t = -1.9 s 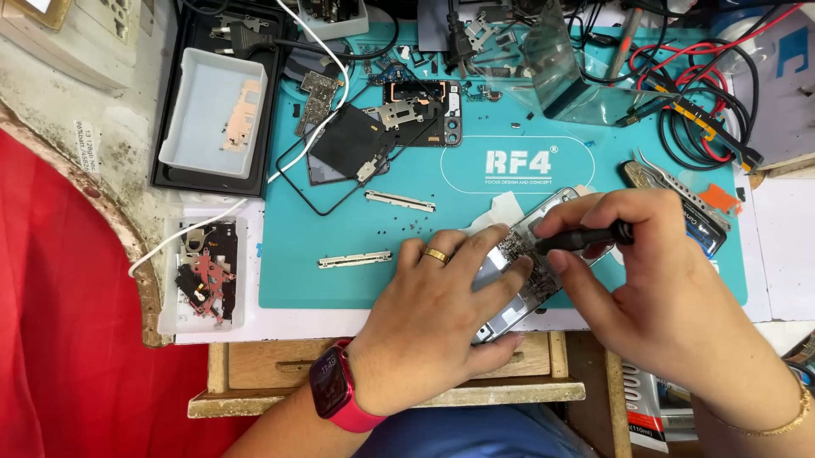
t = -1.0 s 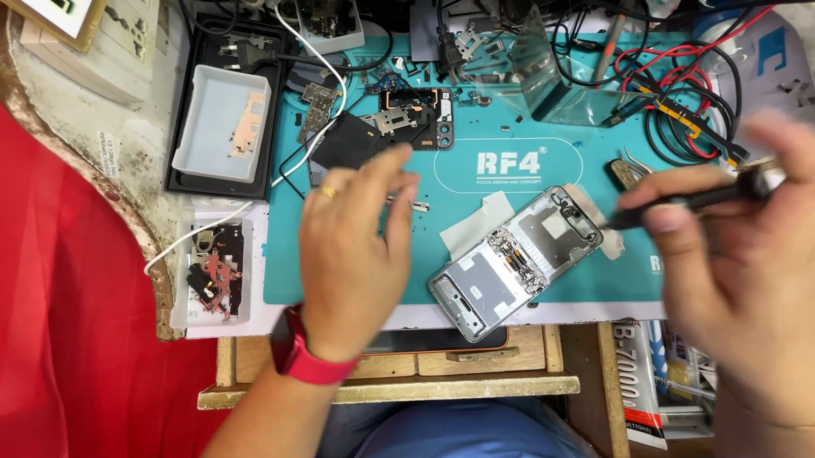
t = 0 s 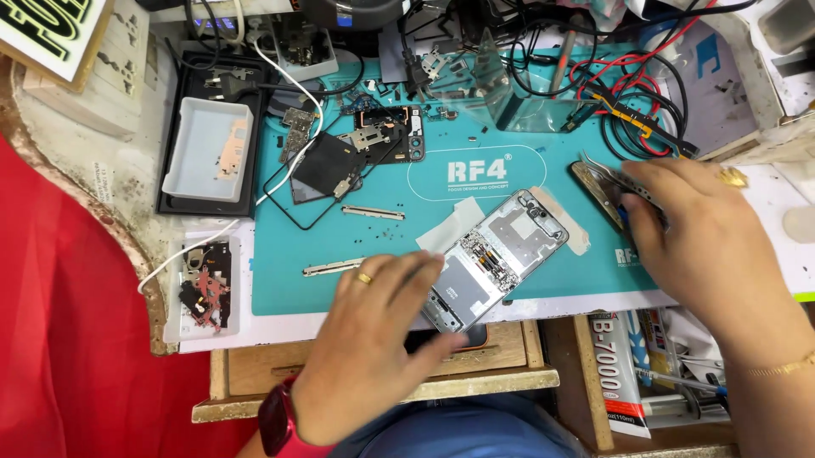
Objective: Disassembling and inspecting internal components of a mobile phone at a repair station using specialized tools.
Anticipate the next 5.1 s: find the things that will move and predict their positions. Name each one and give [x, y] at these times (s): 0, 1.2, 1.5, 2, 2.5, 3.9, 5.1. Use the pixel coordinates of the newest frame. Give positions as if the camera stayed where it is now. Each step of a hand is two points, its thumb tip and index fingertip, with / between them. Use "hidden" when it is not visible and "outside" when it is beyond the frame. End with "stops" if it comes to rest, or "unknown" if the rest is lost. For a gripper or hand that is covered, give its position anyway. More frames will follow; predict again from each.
curved metal tweezers: [627, 183] [588, 275] [534, 247] [521, 254] [527, 253] [521, 252] [533, 297]
left hand: [466, 336]/[440, 264] [512, 362]/[475, 285] [498, 370]/[463, 260] [493, 361]/[470, 269] [491, 342]/[466, 274] [503, 354]/[480, 276] [520, 307]/[511, 287]
right hand: [631, 198]/[626, 167] [572, 283]/[532, 254] [557, 257]/[548, 239] [551, 269]/[538, 254] [561, 268]/[541, 252] [563, 264]/[534, 252] [563, 306]/[548, 289]

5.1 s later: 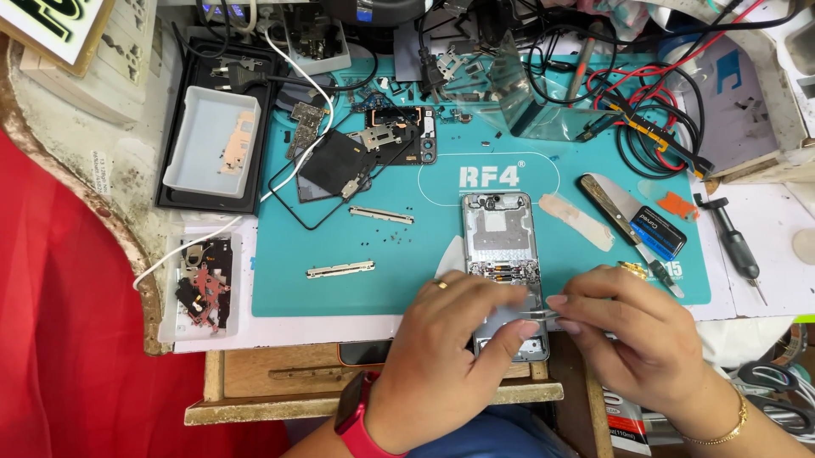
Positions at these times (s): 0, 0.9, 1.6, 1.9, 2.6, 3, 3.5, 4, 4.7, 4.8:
curved metal tweezers: [553, 316] [540, 265] [541, 263] [566, 268] [560, 269] [543, 263] [552, 245] [453, 199] [537, 256] [547, 278]
small silver hinge bracket: hidden hidden hidden hidden hidden hidden [529, 243] [431, 199] stops
left hand: [533, 322]/[523, 300] [533, 378]/[497, 299] [519, 368]/[483, 270] [518, 368]/[480, 272] [515, 363]/[478, 273] [513, 363]/[480, 271] [511, 366]/[479, 272] [518, 371]/[474, 281] [501, 345]/[466, 257] [511, 365]/[468, 254]
right hand: [573, 321]/[558, 303] [568, 272]/[547, 259] [568, 273]/[545, 259] [565, 275]/[544, 262] [568, 274]/[543, 257] [556, 266]/[546, 261] [562, 250]/[557, 249] [487, 202]/[470, 200] [554, 264]/[537, 247] [563, 282]/[552, 275]

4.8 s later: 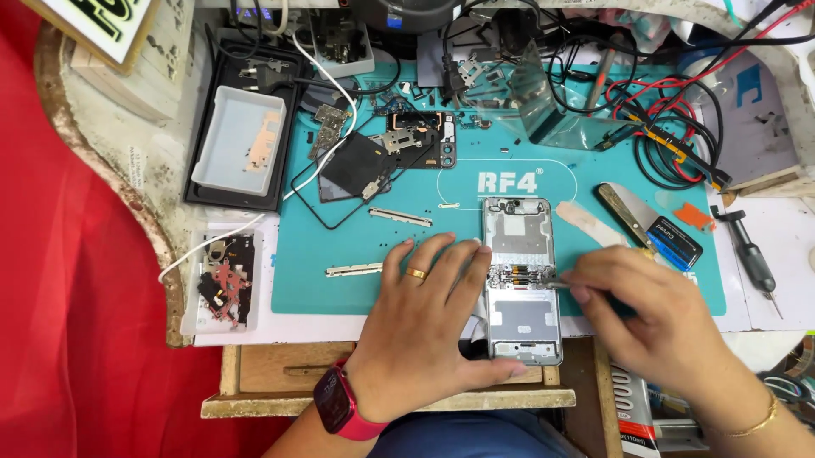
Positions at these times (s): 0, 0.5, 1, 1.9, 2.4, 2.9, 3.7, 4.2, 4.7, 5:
curved metal tweezers: [563, 285] [558, 284] [557, 282] [552, 289] [560, 281] [567, 280] [557, 279] [567, 278] [566, 280] [567, 266]
left hand: [527, 370]/[487, 259] [529, 372]/[489, 260] [523, 371]/[489, 259] [522, 373]/[487, 259] [524, 371]/[488, 259] [523, 370]/[487, 258] [524, 370]/[489, 258] [522, 372]/[488, 260] [522, 374]/[488, 261] [527, 403]/[492, 261]
right hand: [580, 289]/[568, 282] [581, 294]/[565, 280] [577, 291]/[561, 280] [568, 295]/[560, 298] [572, 285]/[562, 284] [572, 283]/[565, 286] [579, 292]/[570, 288] [567, 282]/[563, 290] [564, 282]/[561, 290] [578, 267]/[572, 281]

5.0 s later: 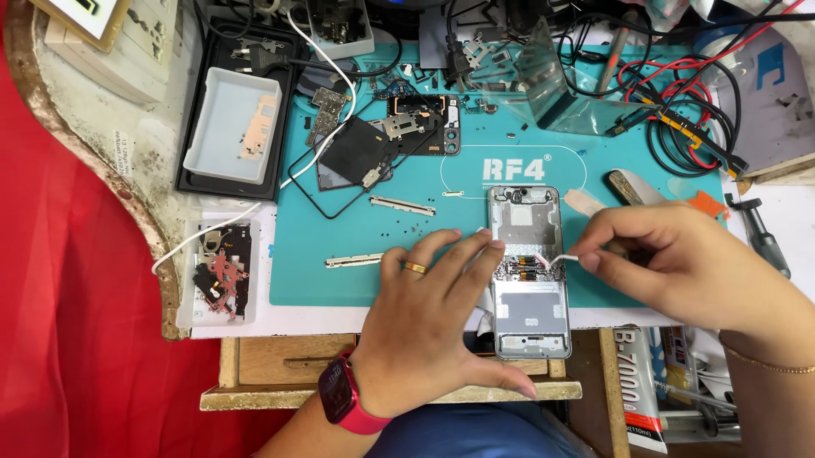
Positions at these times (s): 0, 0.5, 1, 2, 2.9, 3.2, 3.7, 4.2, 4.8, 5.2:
curved metal tweezers: [576, 257] [460, 246] [538, 217] [578, 269] [586, 253] [572, 261] [567, 259] [567, 257] [558, 335] [584, 277]
small pinkish hinge bracket: [541, 261] [436, 257] stops
left hand: [535, 399]/[498, 252] [401, 281]/[430, 241] [403, 278]/[430, 247] [534, 367]/[509, 269] [529, 362]/[507, 287] [533, 363]/[505, 271] [530, 365]/[506, 270] [530, 364]/[505, 269] [527, 335]/[516, 345] [560, 427]/[573, 422]
right hand: [588, 259]/[581, 273] [485, 246]/[487, 252] [549, 225]/[540, 221] [570, 275]/[569, 274] [582, 251]/[588, 251] [580, 268]/[579, 264] [574, 264]/[573, 263] [571, 261]/[571, 262] [568, 336]/[571, 337] [610, 282]/[581, 266]

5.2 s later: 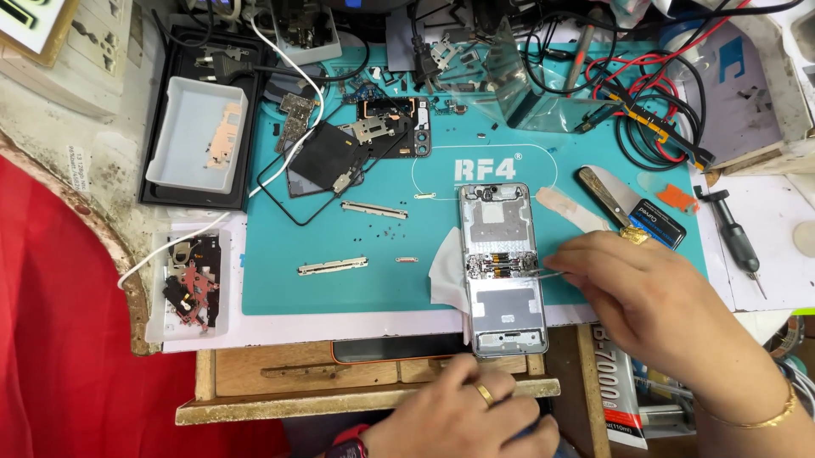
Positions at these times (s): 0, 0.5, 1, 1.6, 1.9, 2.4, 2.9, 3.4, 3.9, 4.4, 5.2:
curved metal tweezers: [555, 274] [533, 268] [532, 268] [535, 276] [544, 267] [539, 270] [534, 268] [533, 272] [538, 265] [538, 267] [535, 272]
left hand: [535, 425]/[548, 419] [519, 367]/[471, 274] [515, 364]/[468, 270] stops
right hand: [580, 277]/[552, 263] [578, 278]/[536, 263] [571, 268]/[529, 270] [553, 271]/[540, 279] [564, 266]/[551, 272] [564, 269]/[548, 270] [557, 270]/[555, 277] [545, 272]/[550, 283] [554, 263]/[557, 268] [556, 268]/[556, 269] [544, 271]/[551, 281]

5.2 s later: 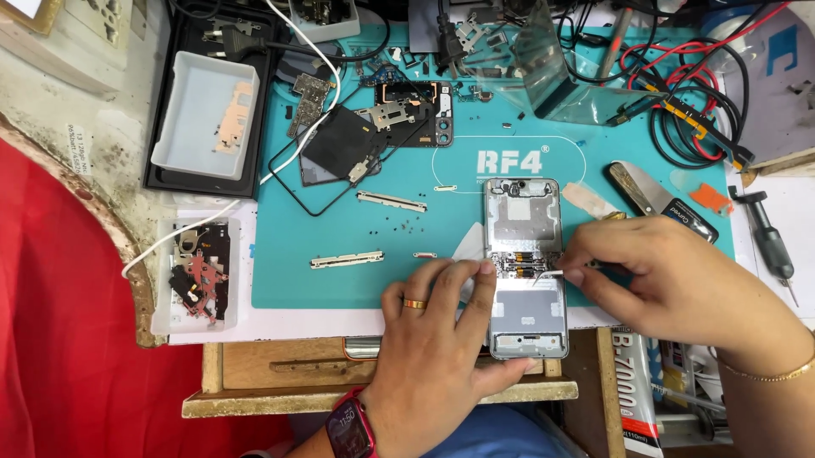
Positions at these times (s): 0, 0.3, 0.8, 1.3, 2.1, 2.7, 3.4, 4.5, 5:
opened flip phone frame: [526, 267] [526, 267] [526, 267] [526, 267] [526, 267] [526, 267] [526, 269] [662, 261] hidden
curved metal tweezers: [560, 272] [569, 267] [565, 267] [562, 269] [569, 298] [612, 268] [581, 384] outside hidden
white tissue: [471, 244] [471, 244] [471, 244] [471, 244] [471, 244] [471, 244] [471, 244] [527, 298] outside
left hand: [531, 369]/[492, 269] [530, 369]/[491, 268] [534, 367]/[492, 269] [531, 367]/[492, 271] [546, 378]/[493, 268] [552, 426]/[531, 455] [469, 332]/[486, 302] [471, 302]/[483, 315] [745, 223]/outside
right hand: [571, 272]/[577, 283] [583, 269]/[581, 272] [585, 269]/[587, 274] [575, 271]/[578, 277] [586, 291]/[589, 307] [621, 283]/[611, 267] [582, 368]/[566, 329] [792, 309]/[782, 296] unknown

